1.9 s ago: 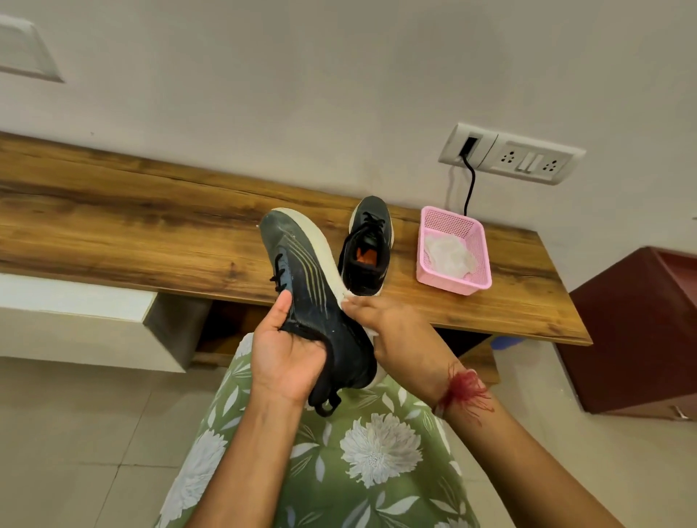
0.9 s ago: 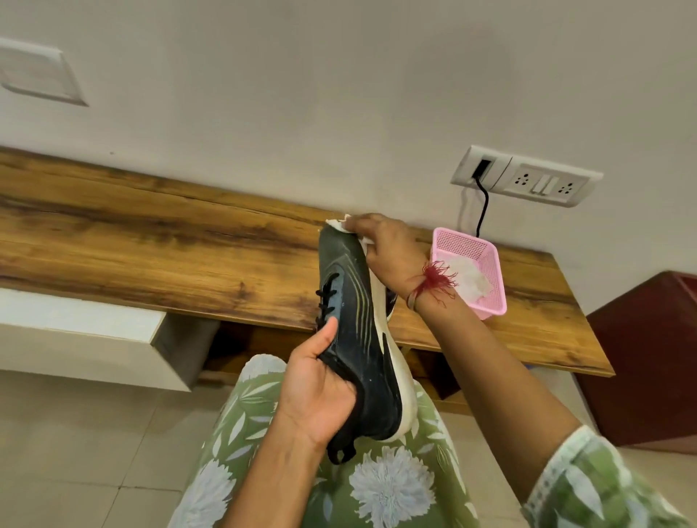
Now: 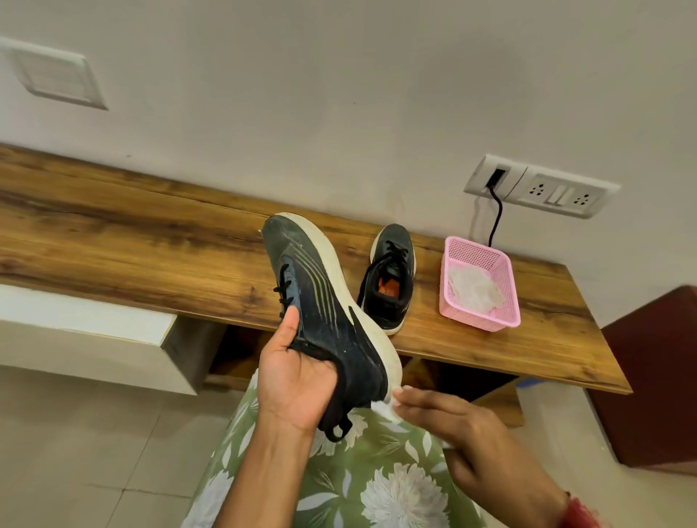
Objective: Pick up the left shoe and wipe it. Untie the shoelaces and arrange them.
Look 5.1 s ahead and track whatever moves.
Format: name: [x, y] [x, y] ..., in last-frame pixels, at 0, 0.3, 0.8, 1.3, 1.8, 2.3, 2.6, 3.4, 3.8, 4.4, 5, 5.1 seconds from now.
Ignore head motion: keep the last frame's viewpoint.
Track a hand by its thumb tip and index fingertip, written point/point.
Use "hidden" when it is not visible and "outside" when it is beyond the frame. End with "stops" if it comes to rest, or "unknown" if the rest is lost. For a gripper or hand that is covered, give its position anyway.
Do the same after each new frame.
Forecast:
black and grey sneaker: [327, 314] [330, 279] [328, 244] [343, 238] [347, 242] stops
crumpled white wipe: [387, 408] [434, 331] [407, 346] [412, 317] [419, 318] [435, 313] [436, 305] [453, 285] stops
left hand: [300, 304]/[331, 290] [321, 271]/[341, 264] [354, 259]/[340, 264] [368, 250]/[342, 256] [366, 277]/[342, 262] [356, 280]/[346, 266] [353, 286]/[344, 269] [384, 265]/[380, 243] [392, 267]/[391, 248] [396, 262]/[388, 254] [395, 248]/[390, 248] [396, 251]/[392, 253]
right hand: [454, 436]/[386, 400] [434, 354]/[428, 328] [416, 364]/[417, 345] [410, 344]/[403, 325] [419, 338]/[400, 330] [436, 323]/[438, 326] [435, 311]/[441, 316] [414, 277]/[426, 263] [398, 268]/[405, 246] [398, 267]/[393, 255] [395, 261]/[395, 255] [396, 261]/[397, 256]

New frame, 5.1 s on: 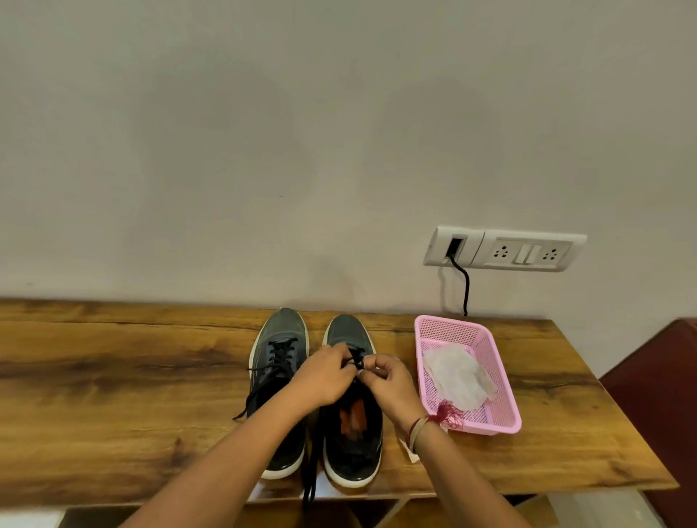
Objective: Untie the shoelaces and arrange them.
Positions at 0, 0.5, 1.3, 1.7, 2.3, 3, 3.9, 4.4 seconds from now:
black shoelace: [358, 364] [352, 374] [349, 371] [355, 355] [365, 320] [381, 323] [374, 290] [368, 283]
left hand: [354, 361]/[351, 362] [350, 383]/[339, 382] [324, 372]/[325, 369] [346, 353]/[345, 351] [352, 312]/[356, 311] [319, 369]/[343, 356] [372, 245]/[351, 269] [356, 239]/[343, 243]
right hand: [357, 373]/[355, 369] [355, 378]/[356, 379] [358, 372]/[360, 382] [366, 358]/[358, 350] [369, 332]/[375, 327] [385, 307]/[383, 297] [389, 251]/[373, 261] [385, 250]/[394, 244]

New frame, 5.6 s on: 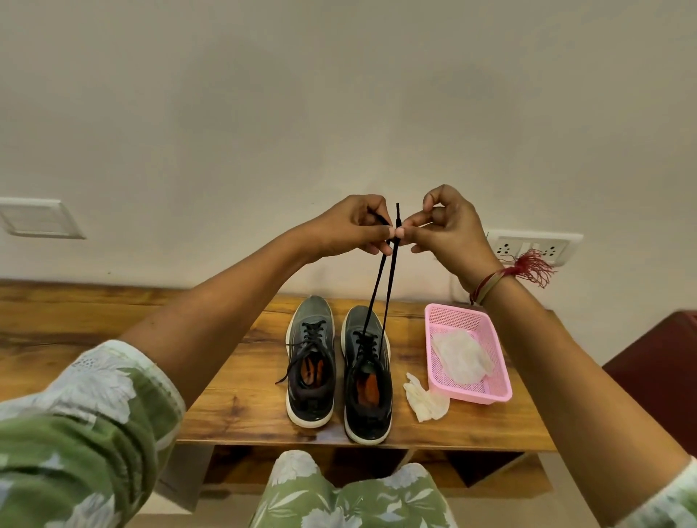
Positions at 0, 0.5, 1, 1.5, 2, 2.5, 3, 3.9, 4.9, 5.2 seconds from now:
black shoelace: [389, 259] [381, 265] [372, 263] [373, 267] [384, 272] [380, 266] [393, 253] [394, 269] [385, 253] [372, 278]
left hand: [396, 231]/[388, 229] [384, 229]/[379, 229] [374, 234]/[369, 231] [377, 228]/[373, 227] [379, 275]/[386, 278] [374, 250]/[380, 249] [386, 231]/[393, 232] [396, 256]/[391, 282] [365, 241]/[371, 240] [320, 265]/[329, 262]
right hand: [398, 228]/[424, 208] [375, 365]/[363, 332] [359, 336]/[362, 335] [366, 252]/[357, 270] [379, 247]/[370, 267] [374, 257]/[388, 245] [407, 240]/[409, 237] [405, 244]/[405, 250] [414, 245]/[421, 247] [434, 262]/[436, 262]

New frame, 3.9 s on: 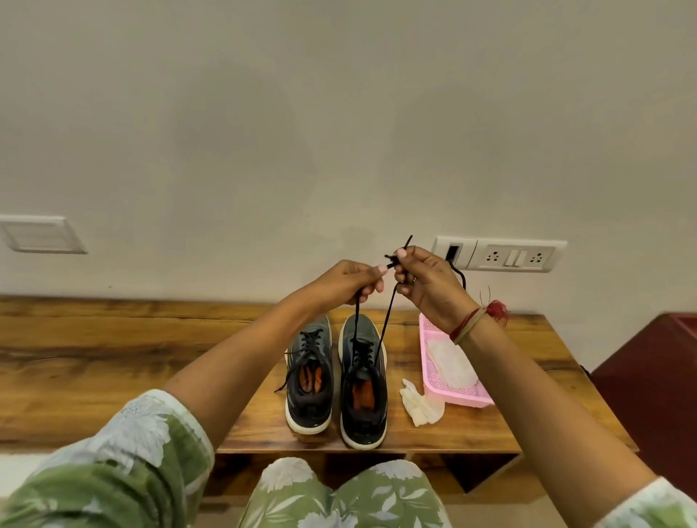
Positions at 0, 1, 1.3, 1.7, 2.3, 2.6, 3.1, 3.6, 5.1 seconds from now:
black shoelace: [387, 278] [378, 263] [366, 287] [364, 314] [362, 355] [362, 361] [363, 363] [361, 363] [367, 345]
left hand: [388, 266]/[384, 290] [358, 252]/[365, 251] [317, 275]/[325, 272] [292, 290]/[296, 289] [245, 323]/[246, 320] [239, 341]/[242, 336] [324, 337]/[331, 330] [352, 359]/[350, 360] [356, 340]/[360, 334]
right hand: [396, 254]/[396, 260] [405, 255]/[411, 257] [425, 271]/[427, 270] [455, 286]/[458, 289] [496, 325]/[495, 325] [499, 340]/[498, 339] [409, 349]/[409, 340] [370, 365]/[370, 360] [377, 337]/[372, 329]

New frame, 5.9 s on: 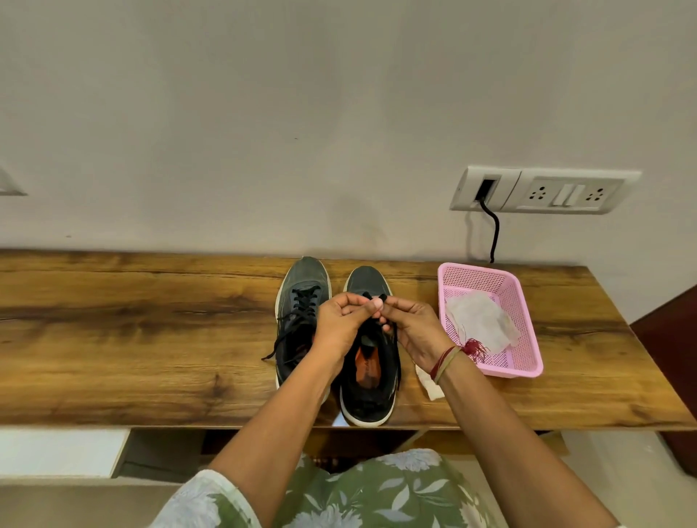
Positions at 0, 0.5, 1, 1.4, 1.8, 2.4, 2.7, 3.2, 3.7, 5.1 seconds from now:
black and grey sneaker: [300, 327] [300, 327] [300, 327] [300, 327] [300, 327] [300, 327] [300, 327] [291, 339] [282, 343] [291, 345]
black shoelace: [374, 305] [379, 311] [374, 315] [365, 313] [367, 315] [365, 323] stops
black shoelace: [302, 305] [302, 305] [302, 305] [302, 305] [302, 305] [302, 305] [302, 305] [302, 305] [302, 305] [272, 294]
left hand: [379, 306]/[372, 306] [378, 321]/[379, 314] [372, 318]/[374, 309] [356, 309]/[374, 300] [354, 306]/[358, 301] [334, 318]/[338, 316] [333, 318]/[336, 311] [321, 338]/[307, 305] [310, 338]/[295, 300] [250, 277]/[253, 290]
right hand: [377, 305]/[371, 302] [390, 300]/[382, 298] [382, 323]/[378, 315] [375, 314]/[375, 312] [386, 312]/[394, 306] [401, 318]/[407, 325] [396, 322]/[404, 323] [382, 347]/[390, 325] [393, 346]/[404, 322] [290, 337]/[293, 300]

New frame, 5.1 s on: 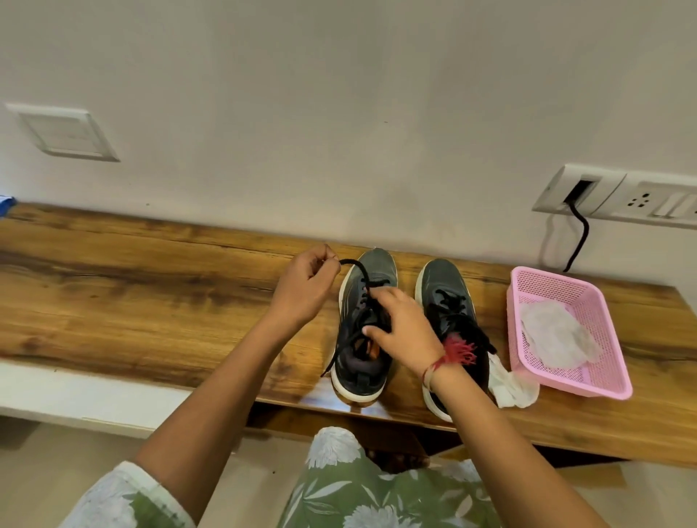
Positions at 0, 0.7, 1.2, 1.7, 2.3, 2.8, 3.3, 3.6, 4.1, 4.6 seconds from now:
black shoelace: [360, 278] [370, 303] [387, 281] [410, 246] [402, 252] [401, 214] [425, 174] [447, 138] [441, 170] [422, 150]
left hand: [340, 258]/[340, 272] [370, 288]/[376, 311] [366, 315]/[372, 298] [376, 310]/[387, 287] [390, 267]/[396, 282] [407, 192]/[426, 213] [479, 110]/[463, 147] [456, 56]/[452, 87] [390, 58]/[397, 63] [445, 47]/[460, 99]
right hand: [363, 323]/[367, 287] [378, 319]/[366, 317] [396, 270]/[381, 263] [432, 214]/[413, 210] [412, 258]/[403, 221] [376, 255]/[375, 252] [431, 164]/[413, 158] [473, 109]/[450, 127] [501, 84]/[487, 96] [429, 108]/[416, 115]

